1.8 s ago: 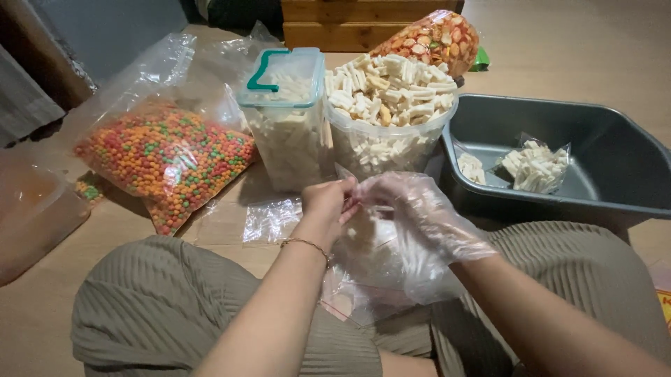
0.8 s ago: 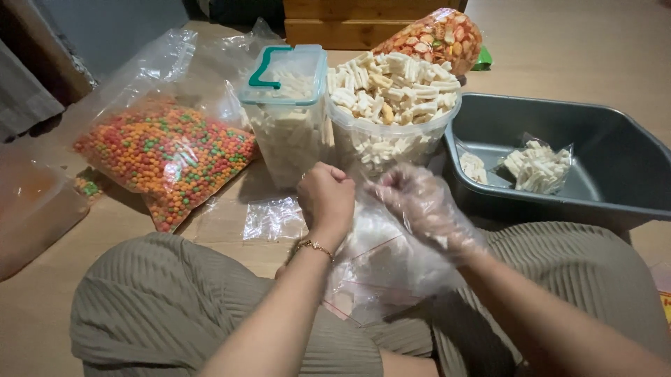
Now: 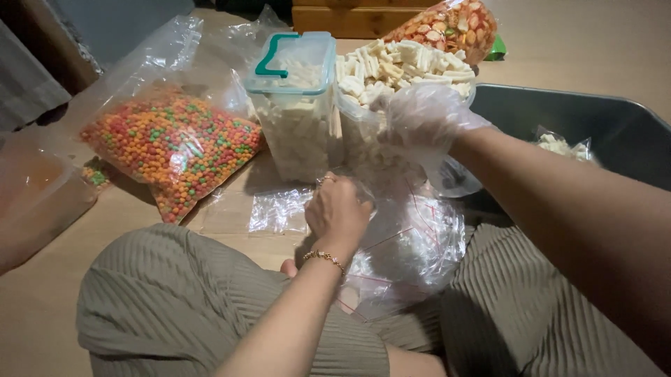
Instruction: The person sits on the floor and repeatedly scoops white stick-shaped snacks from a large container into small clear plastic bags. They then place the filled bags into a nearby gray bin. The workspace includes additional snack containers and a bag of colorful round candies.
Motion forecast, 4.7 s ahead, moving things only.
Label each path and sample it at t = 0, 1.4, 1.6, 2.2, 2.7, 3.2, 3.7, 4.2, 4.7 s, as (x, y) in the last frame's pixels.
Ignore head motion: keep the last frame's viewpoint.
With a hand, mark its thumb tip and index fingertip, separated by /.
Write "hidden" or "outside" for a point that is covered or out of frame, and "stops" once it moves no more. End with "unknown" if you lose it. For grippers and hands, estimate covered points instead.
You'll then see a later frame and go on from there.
small clear bag of white snack sticks: (354, 204) (334, 191) (337, 191) (348, 212) (339, 213) stops
handful of white snack sticks: hidden (395, 117) (398, 107) (406, 165) (390, 197) (385, 200) (384, 204) (379, 203) hidden
left hand: (364, 208)/(351, 197) (334, 188)/(335, 170) (335, 188)/(338, 168) (355, 203)/(361, 184) (378, 221)/(380, 201) (385, 222)/(387, 202) (376, 219)/(383, 200) (376, 218)/(387, 200) (390, 211)/(400, 193)
right hand: (381, 144)/(377, 115) (390, 129)/(391, 125) (382, 129)/(378, 124) (402, 118)/(385, 136) (384, 215)/(382, 192) (389, 191)/(387, 191) (391, 220)/(384, 208) (384, 201)/(385, 193) (398, 195)/(397, 195)

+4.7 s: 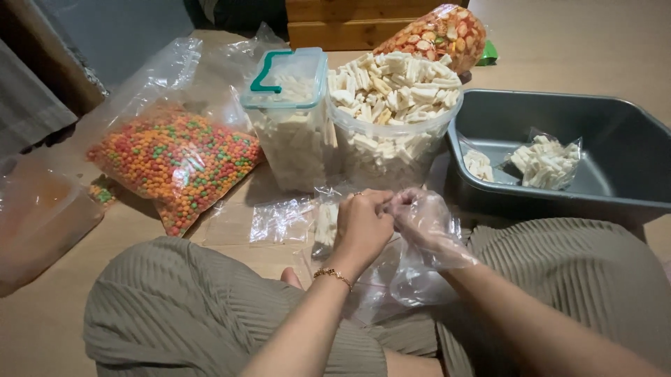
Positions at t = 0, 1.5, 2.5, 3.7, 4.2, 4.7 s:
small clear bag of white snack sticks: (333, 222) (360, 212) (347, 210) (351, 207) (361, 213) (362, 209)
handful of white snack sticks: hidden hidden (403, 77) (403, 85) (368, 164) (373, 185)
left hand: (383, 217)/(393, 199) (383, 171)/(371, 180) (338, 204)/(341, 212) (337, 183)/(349, 180) (355, 191)/(360, 190) (365, 192)/(372, 182)
right hand: (392, 202)/(392, 201) (385, 163)/(383, 160) (386, 74)/(418, 54) (413, 69)/(394, 69) (374, 162)/(368, 143) (369, 200)/(365, 188)

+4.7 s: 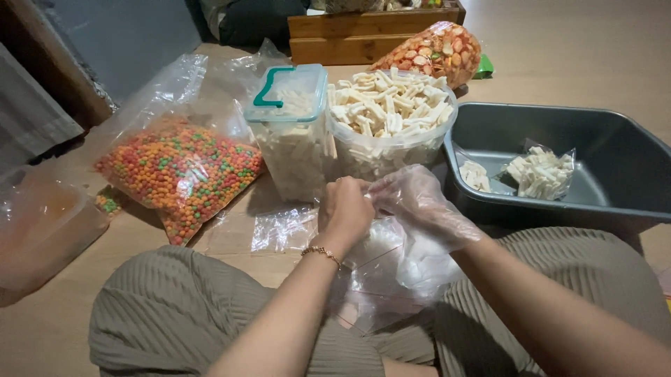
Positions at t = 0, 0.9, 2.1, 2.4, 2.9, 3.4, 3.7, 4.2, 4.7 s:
small clear bag of white snack sticks: (362, 218) (360, 218) (378, 234) stops
left hand: (364, 202)/(371, 192) (351, 185)/(356, 176) (365, 185)/(362, 176) (355, 186)/(353, 178) (349, 188)/(345, 177) (357, 189)/(358, 191) (347, 188)/(356, 192) (374, 191)/(369, 187) (379, 193)/(372, 197)
right hand: (368, 209)/(365, 198) (369, 203)/(370, 201) (390, 199)/(380, 192) (380, 198)/(373, 198) (384, 189)/(385, 196) (381, 189)/(385, 193) (389, 186)/(393, 187) (386, 183)/(391, 180) (378, 183)/(383, 180)

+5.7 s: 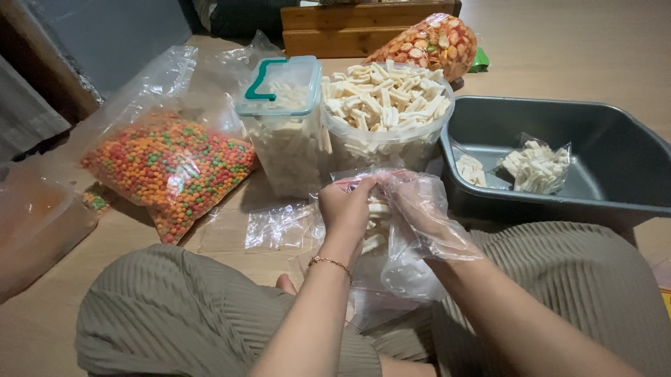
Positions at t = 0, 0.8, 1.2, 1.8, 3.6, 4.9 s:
small clear bag of white snack sticks: (373, 222) (382, 211) (396, 191) (522, 114) (539, 133) (539, 133)
left hand: (377, 180)/(369, 189) (360, 182)/(359, 178) (371, 162)/(370, 161) (516, 123)/(491, 120) (388, 178)/(404, 174) (406, 162)/(405, 153)
right hand: (368, 186)/(370, 183) (392, 169)/(400, 171) (384, 194)/(403, 173) (528, 114)/(565, 99) (436, 164)/(437, 176) (435, 174)/(430, 177)

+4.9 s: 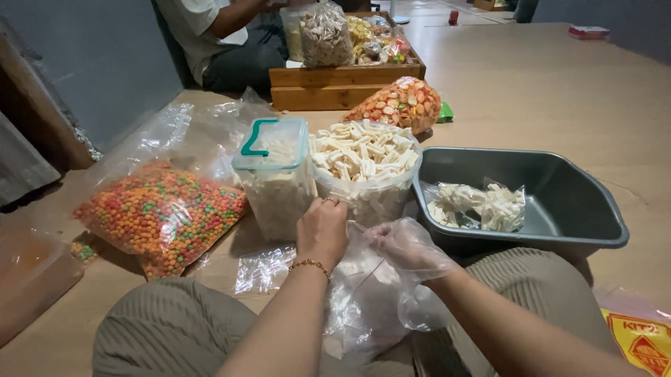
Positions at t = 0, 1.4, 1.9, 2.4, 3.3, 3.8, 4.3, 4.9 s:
small empty clear zip bag: (359, 251) (354, 259) (348, 261) (360, 260) (364, 265) (363, 264) (365, 257) (362, 256)
left hand: (345, 227)/(344, 219) (327, 237)/(331, 230) (304, 234)/(298, 232) (351, 229)/(354, 227) (366, 251)/(369, 244) (365, 243)/(361, 242) (370, 242)/(366, 238) (364, 243)/(364, 243)
right hand: (368, 239)/(366, 240) (374, 240)/(376, 236) (373, 237)/(375, 231) (358, 233)/(359, 233) (359, 238)/(358, 239) (362, 234)/(363, 231) (367, 234)/(363, 232) (358, 226)/(358, 229)

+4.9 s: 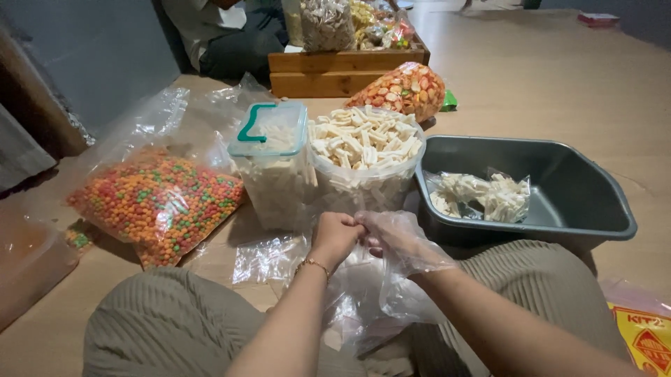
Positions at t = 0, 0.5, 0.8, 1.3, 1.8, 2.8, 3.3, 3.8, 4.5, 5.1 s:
small empty clear zip bag: (362, 246) (365, 243) (362, 241) (365, 255) (362, 241) (366, 258) (361, 261) (366, 260) (376, 245) (340, 233)
left hand: (365, 232)/(364, 232) (366, 232)/(364, 231) (362, 226)/(359, 225) (361, 233)/(364, 238) (338, 220)/(343, 232) (351, 242)/(357, 235) (352, 247)/(355, 244) (347, 243)/(358, 242) (359, 236)/(371, 233) (321, 225)/(328, 218)
right hand: (359, 215)/(359, 218) (362, 212)/(364, 216) (357, 213)/(359, 220) (361, 233)/(363, 237) (376, 214)/(372, 223) (385, 228)/(397, 237) (382, 239)/(399, 249) (371, 246)/(364, 240) (391, 213)/(381, 211) (348, 181)/(350, 176)

